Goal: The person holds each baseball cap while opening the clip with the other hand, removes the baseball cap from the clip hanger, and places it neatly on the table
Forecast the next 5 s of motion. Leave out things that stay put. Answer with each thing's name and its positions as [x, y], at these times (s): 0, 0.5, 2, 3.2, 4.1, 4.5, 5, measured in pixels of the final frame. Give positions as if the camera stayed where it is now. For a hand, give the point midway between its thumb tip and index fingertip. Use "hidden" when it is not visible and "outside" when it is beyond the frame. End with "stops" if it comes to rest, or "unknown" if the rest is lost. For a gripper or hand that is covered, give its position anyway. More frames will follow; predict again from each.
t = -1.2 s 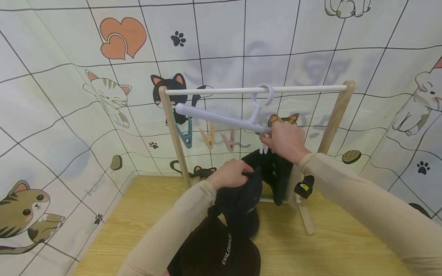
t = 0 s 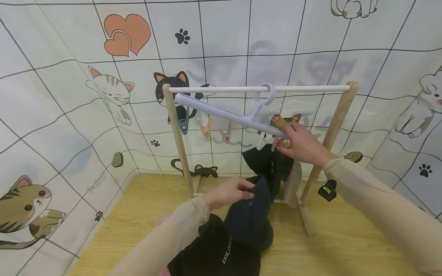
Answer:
navy baseball cap: [250, 216] [251, 233] [239, 246] [240, 246] [238, 250] stops
dark green baseball cap: [267, 166] [267, 166] [267, 166] [267, 166] [267, 183] [269, 181] [265, 191]
left hand: [260, 196] [256, 209] [216, 229] [222, 217] [258, 180] [276, 167] [274, 168]
right hand: [282, 137] [287, 140] [300, 135] [302, 133] [294, 146] [294, 145] [292, 143]

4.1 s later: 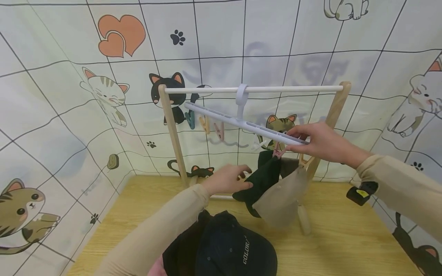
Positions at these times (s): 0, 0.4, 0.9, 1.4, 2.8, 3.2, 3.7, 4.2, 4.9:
dark green baseball cap: [260, 181] [263, 180] [257, 188] [256, 193] [258, 203] [258, 210] [256, 222] [254, 229] [265, 236]
lavender clip hanger: [241, 123] [241, 123] [240, 124] [242, 123] [244, 123] [246, 123] [243, 114] [242, 115] [238, 121]
left hand: [254, 180] [272, 166] [270, 168] [273, 168] [270, 176] [267, 183] [266, 192] [256, 199] [264, 211]
right hand: [289, 145] [289, 144] [287, 142] [286, 147] [286, 141] [286, 144] [288, 150] [291, 148] [301, 132]

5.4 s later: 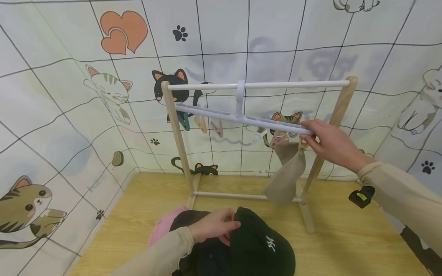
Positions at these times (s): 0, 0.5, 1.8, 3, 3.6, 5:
dark green baseball cap: [260, 245] [257, 245] [259, 254] stops
beige baseball cap: [286, 176] [286, 176] [286, 176] [277, 191] [278, 196] [282, 206]
left hand: [241, 227] [232, 230] [239, 191] [283, 184] [276, 181] [278, 185]
right hand: [304, 132] [304, 133] [299, 139] [293, 148] [296, 147] [301, 140]

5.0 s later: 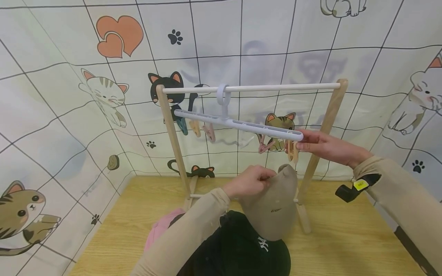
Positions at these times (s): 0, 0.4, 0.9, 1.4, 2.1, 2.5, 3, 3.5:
beige baseball cap: [274, 205] [271, 205] [267, 207] [266, 210] [276, 238] [276, 244] [272, 248] [272, 248]
left hand: [272, 185] [271, 186] [269, 187] [267, 192] [274, 214] [269, 231] [254, 246] [245, 257]
right hand: [294, 141] [295, 135] [301, 133] [307, 123] [302, 124] [302, 126] [302, 127] [303, 132]

